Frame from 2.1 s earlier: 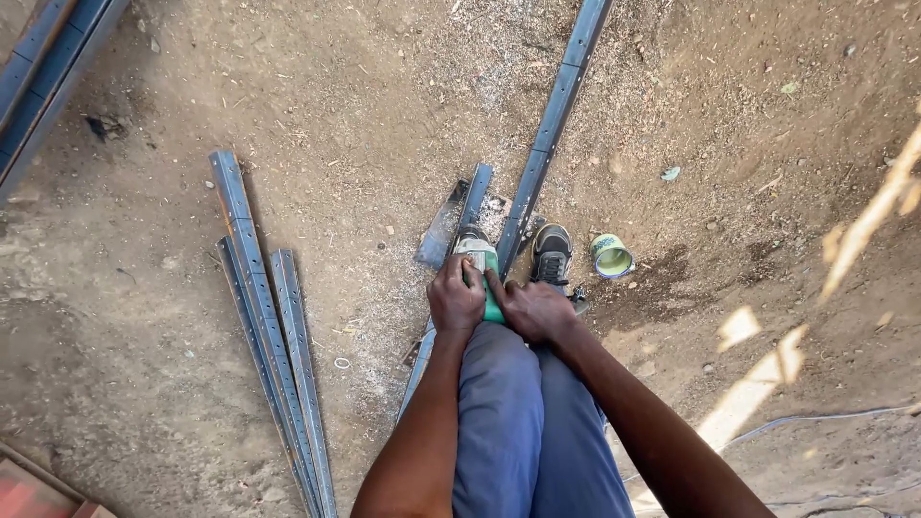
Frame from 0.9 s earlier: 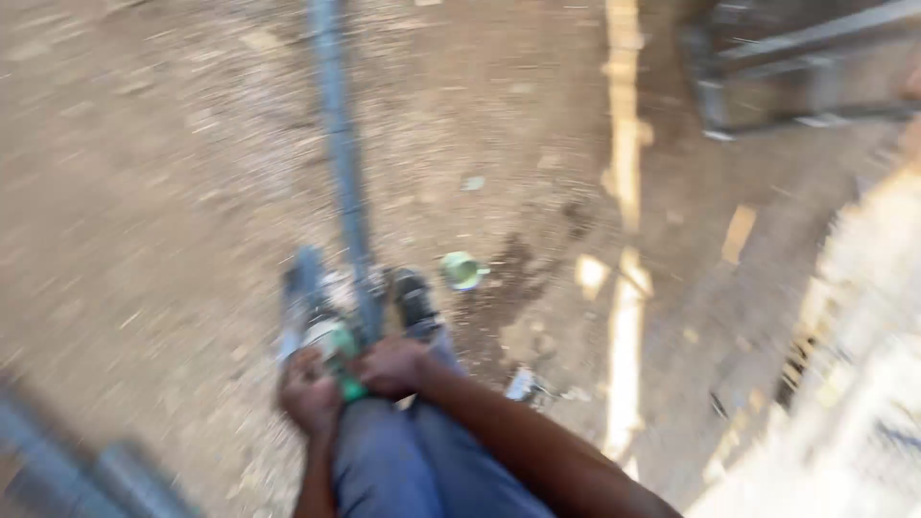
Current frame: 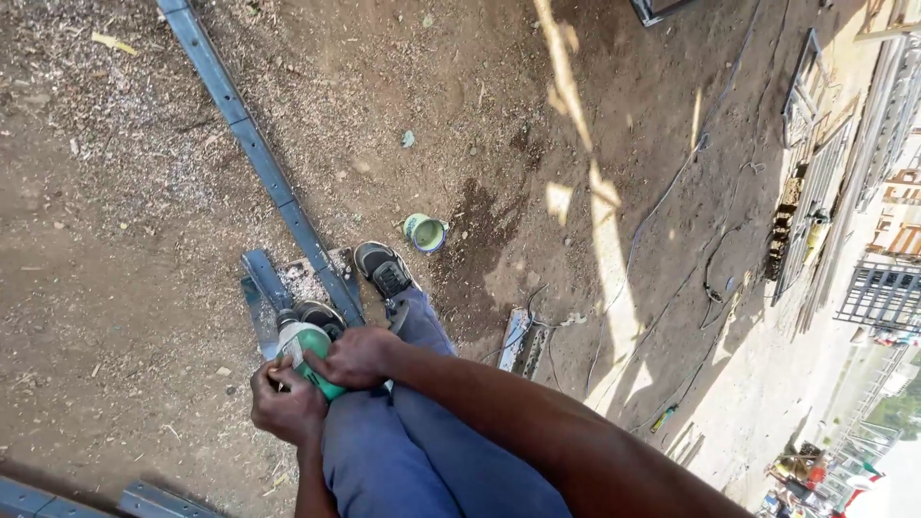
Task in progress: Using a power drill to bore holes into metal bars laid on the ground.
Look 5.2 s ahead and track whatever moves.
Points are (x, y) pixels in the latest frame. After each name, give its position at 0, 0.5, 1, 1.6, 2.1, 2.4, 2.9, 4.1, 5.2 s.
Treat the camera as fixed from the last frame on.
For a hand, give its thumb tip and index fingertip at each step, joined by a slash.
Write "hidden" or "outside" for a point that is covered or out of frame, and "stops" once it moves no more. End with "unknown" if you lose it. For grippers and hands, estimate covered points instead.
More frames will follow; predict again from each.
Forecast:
green power drill: (312, 355) (312, 358) (307, 360) (307, 359) (308, 356) (308, 353) (311, 348) (330, 352) (364, 379)
left hand: (270, 369)/(278, 360) (271, 371)/(280, 361) (267, 376)/(275, 364) (277, 370)/(282, 361) (276, 367)/(281, 358) (276, 363)/(282, 356) (281, 361)/(285, 352) (327, 319)/(313, 347) (367, 349)/(325, 373)
right hand: (331, 377)/(308, 353) (333, 377)/(307, 354) (333, 373)/(306, 357) (348, 368)/(312, 352) (349, 361)/(309, 348) (352, 359)/(310, 346) (356, 355)/(313, 343) (360, 349)/(328, 339) (419, 391)/(373, 366)

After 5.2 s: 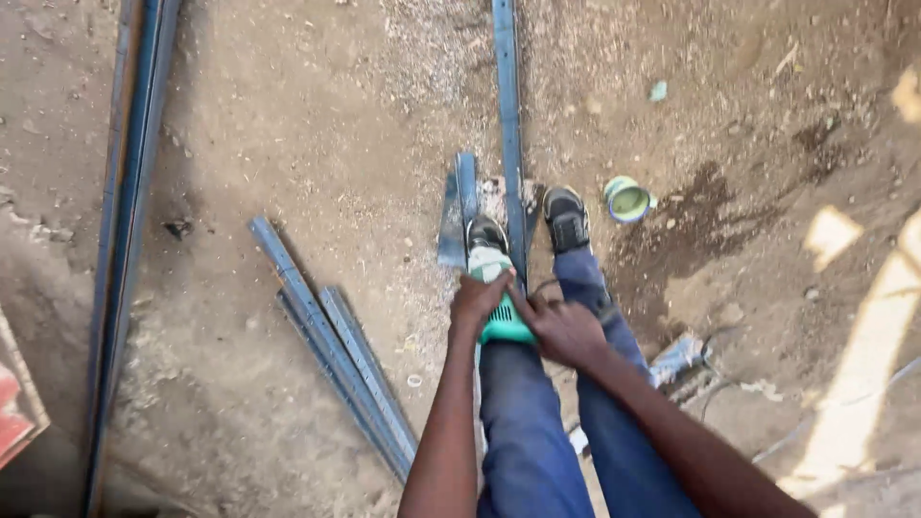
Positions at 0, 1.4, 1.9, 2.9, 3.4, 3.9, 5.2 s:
green power drill: (499, 299) (557, 267) (488, 268) (479, 268) (481, 263) (479, 252) (470, 251)
narrow blue-grey steel bar: (468, 201) (476, 331) (468, 358) stops
left hand: (514, 274)/(473, 280) (454, 232)/(460, 241) (488, 237)/(493, 243) (466, 258)/(459, 255) (475, 277)/(479, 270) (470, 261)/(475, 254) (463, 261)/(468, 254)
right hand: (540, 336)/(512, 291) (557, 315)/(566, 291) (517, 311)/(506, 260) (514, 317)/(494, 268) (526, 308)/(492, 266) (520, 281)/(490, 252) (522, 277)/(478, 250)

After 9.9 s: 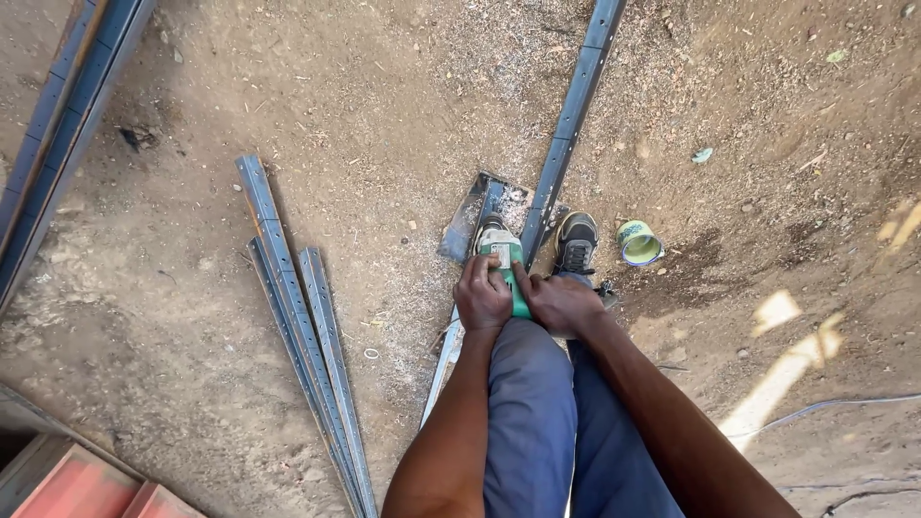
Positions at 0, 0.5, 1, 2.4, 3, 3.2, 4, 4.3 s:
green power drill: (504, 265) (501, 263) (502, 263) (616, 297) (637, 284) (631, 285) (551, 284) (507, 285)
narrow blue-grey steel bar: (445, 357) (445, 357) (445, 357) (465, 278) (463, 292) (468, 264) (456, 289) (456, 289)
left hand: (490, 272)/(498, 268) (488, 269)/(498, 266) (490, 267)/(499, 261) (460, 284)/(457, 285) (464, 243)/(460, 249) (477, 189)/(470, 198) (495, 238)/(519, 250) (487, 248)/(505, 249)
right hand: (538, 305)/(520, 277) (539, 302)/(513, 263) (542, 297)/(516, 264) (602, 335)/(604, 320) (621, 327)/(623, 317) (616, 325)/(620, 317) (561, 338)/(579, 285) (536, 334)/(532, 281)

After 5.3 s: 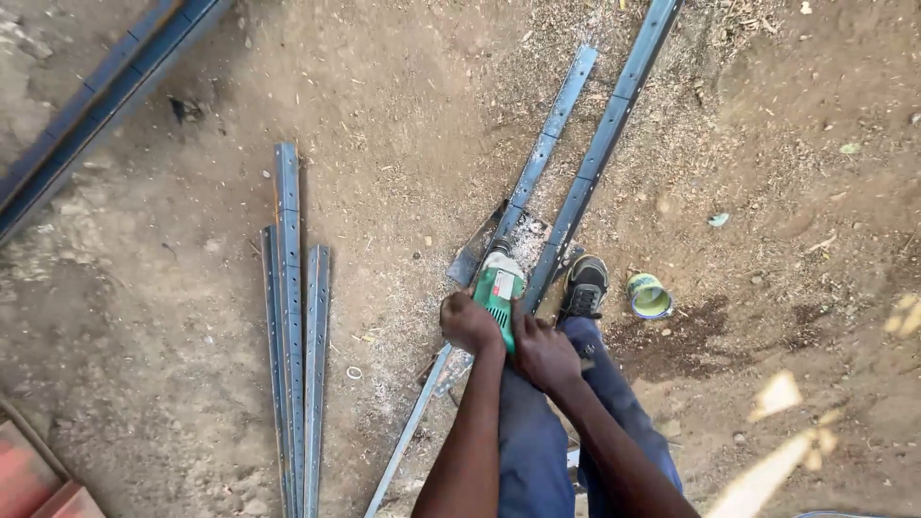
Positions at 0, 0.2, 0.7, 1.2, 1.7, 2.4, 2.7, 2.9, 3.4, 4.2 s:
green power drill: (499, 292) (495, 299) (504, 292) (505, 290) (507, 284) (509, 277) (506, 276) (504, 276) (513, 275) (512, 263)
left hand: (458, 295)/(471, 298) (466, 310)/(477, 316) (471, 316)/(486, 315) (474, 275)/(490, 283) (472, 278)/(487, 284) (471, 271)/(488, 275) (463, 271)/(480, 273) (462, 271)/(479, 276) (506, 270)/(502, 273) (506, 255)/(504, 262)
right hand: (517, 353)/(513, 302) (530, 348)/(521, 313) (539, 332)/(517, 297) (521, 351)/(524, 292) (532, 343)/(528, 293) (534, 334)/(526, 282) (519, 333)/(518, 285) (518, 334)/(517, 284) (540, 325)/(523, 294) (538, 308)/(522, 271)

